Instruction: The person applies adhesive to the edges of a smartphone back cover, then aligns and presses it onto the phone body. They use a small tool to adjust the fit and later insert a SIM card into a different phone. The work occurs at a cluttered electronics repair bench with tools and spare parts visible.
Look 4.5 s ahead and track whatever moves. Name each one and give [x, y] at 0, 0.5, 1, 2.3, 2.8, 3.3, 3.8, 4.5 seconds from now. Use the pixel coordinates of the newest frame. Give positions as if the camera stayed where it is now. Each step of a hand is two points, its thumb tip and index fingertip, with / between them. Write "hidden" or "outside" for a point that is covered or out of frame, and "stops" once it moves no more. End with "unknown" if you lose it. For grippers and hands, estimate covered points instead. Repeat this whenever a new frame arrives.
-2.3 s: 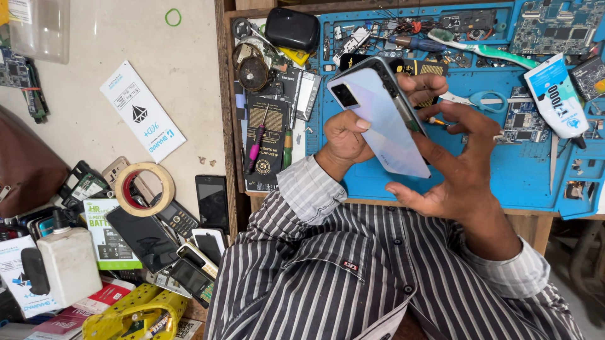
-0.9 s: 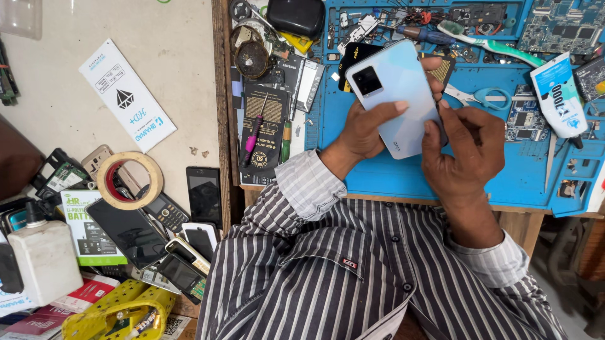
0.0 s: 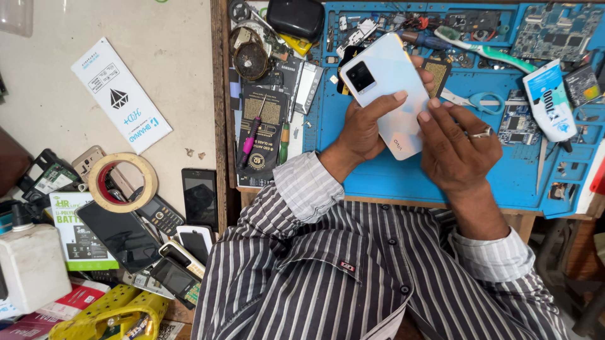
light blue phone back cover: [389, 96] [387, 96] [396, 102] [417, 115] [423, 121] [421, 121] [417, 115] [396, 102]
smartphone body: [389, 96] [387, 96] [397, 102] [417, 115] [423, 121] [421, 121] [417, 115] [398, 102]
left hand: [401, 96]/[415, 63] [403, 99]/[417, 58] [403, 108]/[415, 65] [435, 118]/[442, 89] [439, 124]/[444, 94] [439, 123]/[440, 90] [428, 108]/[434, 81] [410, 98]/[418, 73]
right hand: [417, 122]/[421, 111] [389, 149]/[417, 115] [442, 133]/[471, 109] [458, 68]/[482, 44] [460, 74]/[484, 54] [458, 68]/[487, 53] [472, 68]/[497, 42] [430, 127]/[454, 113]

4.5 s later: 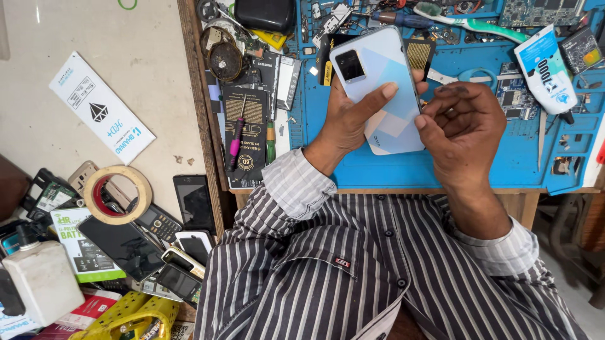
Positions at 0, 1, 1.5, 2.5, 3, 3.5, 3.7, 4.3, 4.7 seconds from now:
light blue phone back cover: [379, 92] [382, 93] [377, 90] [366, 80] [369, 86] [364, 90] [364, 91] stops
smartphone body: [380, 92] [381, 93] [377, 90] [366, 80] [371, 85] [368, 88] stops
left hand: [391, 87]/[399, 58] [401, 89]/[404, 61] [394, 85]/[395, 57] [346, 84]/[371, 27] [351, 96]/[377, 37] [330, 101]/[369, 41] [326, 101]/[367, 41] [333, 101]/[372, 48] [363, 93]/[376, 49]
right hand: [418, 114]/[442, 97] [405, 125]/[425, 87] [402, 138]/[419, 112] [372, 147]/[439, 99] [377, 142]/[438, 104] [378, 148]/[423, 122] [379, 148]/[415, 129] [384, 150]/[416, 132] [384, 149]/[422, 111]

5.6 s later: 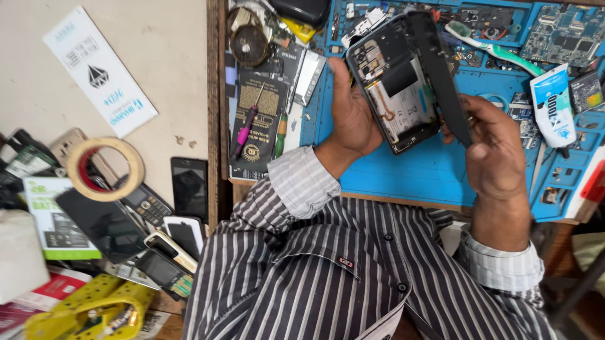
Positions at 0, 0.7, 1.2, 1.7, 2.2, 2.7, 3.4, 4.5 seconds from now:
light blue phone back cover: [440, 76] [496, 79] [448, 84] [445, 79] stops
left hand: [330, 62]/[404, 51] [415, 85]/[414, 57] [394, 71]/[406, 55] [398, 79]/[410, 59] [396, 78]/[407, 64] [394, 79]/[404, 63] [395, 82]/[407, 65] [400, 91]/[402, 67]
right hand: [476, 148]/[454, 102] [527, 152]/[476, 113] [492, 149]/[449, 111] [476, 148]/[452, 115] [473, 148]/[449, 114] [472, 145]/[458, 111] [465, 124]/[484, 127] [460, 127]/[481, 123]

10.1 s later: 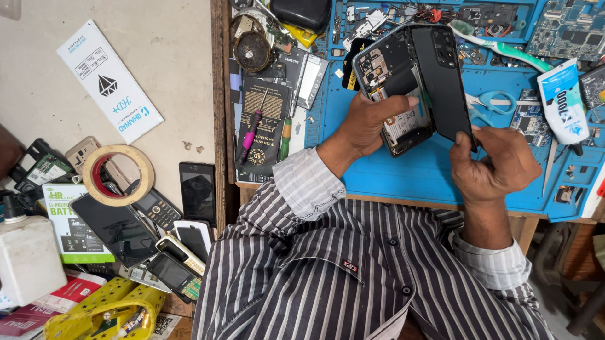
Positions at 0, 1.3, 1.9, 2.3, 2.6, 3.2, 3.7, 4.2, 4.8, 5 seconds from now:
light blue phone back cover: [441, 84] [412, 91] [402, 95] [403, 95] [402, 99] [406, 102] [410, 102] [414, 101] [433, 138] [429, 139]
smartphone body: [394, 91] [387, 88] [399, 93] [403, 94] [403, 98] [408, 100] [410, 101] [414, 101] [433, 133] [430, 134]
left hand: [410, 103]/[416, 83] [408, 96]/[417, 49] [399, 100]/[422, 46] [328, 83]/[428, 55] [332, 77]/[428, 58] [416, 100]/[433, 60] [356, 80]/[438, 59] [368, 82]/[441, 61] [454, 127]/[468, 118] [451, 126]/[461, 126]
right hand: [457, 133]/[475, 131] [415, 142]/[437, 128] [391, 162]/[427, 119] [388, 163]/[428, 121] [390, 165]/[428, 122] [388, 166]/[427, 125] [386, 165]/[428, 125] [383, 170]/[429, 127] [460, 92]/[476, 71] [441, 101]/[457, 80]

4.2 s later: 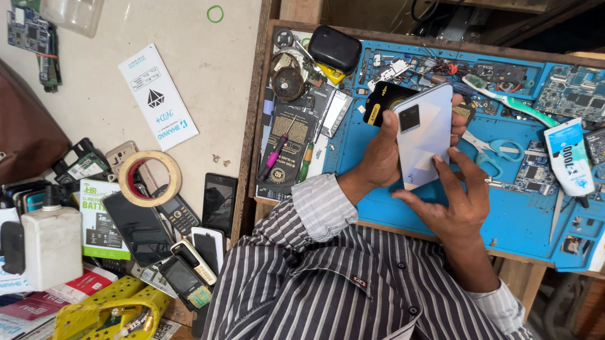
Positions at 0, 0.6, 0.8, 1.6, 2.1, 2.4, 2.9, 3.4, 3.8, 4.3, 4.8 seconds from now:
light blue phone back cover: [424, 135] [440, 169] [436, 170] [433, 177] [433, 181] [424, 161] [414, 154] stops
smartphone body: [424, 134] [441, 166] [438, 167] [433, 175] [431, 180] [424, 161] [414, 154] stops
left hand: [385, 114]/[450, 103] [460, 162]/[474, 156] [457, 161]/[467, 162] [445, 172]/[468, 155] [443, 175]/[465, 159] [436, 148]/[456, 128] [418, 145]/[433, 128] [414, 141]/[428, 128] [414, 144]/[429, 128] [414, 148]/[427, 130] [418, 146]/[430, 135]
right hand: [392, 196]/[437, 160] [465, 130]/[479, 113] [448, 136]/[463, 120] [476, 144]/[493, 130] [476, 143]/[493, 139] [475, 138]/[488, 122] [444, 167]/[459, 155] [443, 156]/[459, 147] [443, 147]/[463, 141] [434, 153]/[449, 160] [434, 146]/[447, 156]

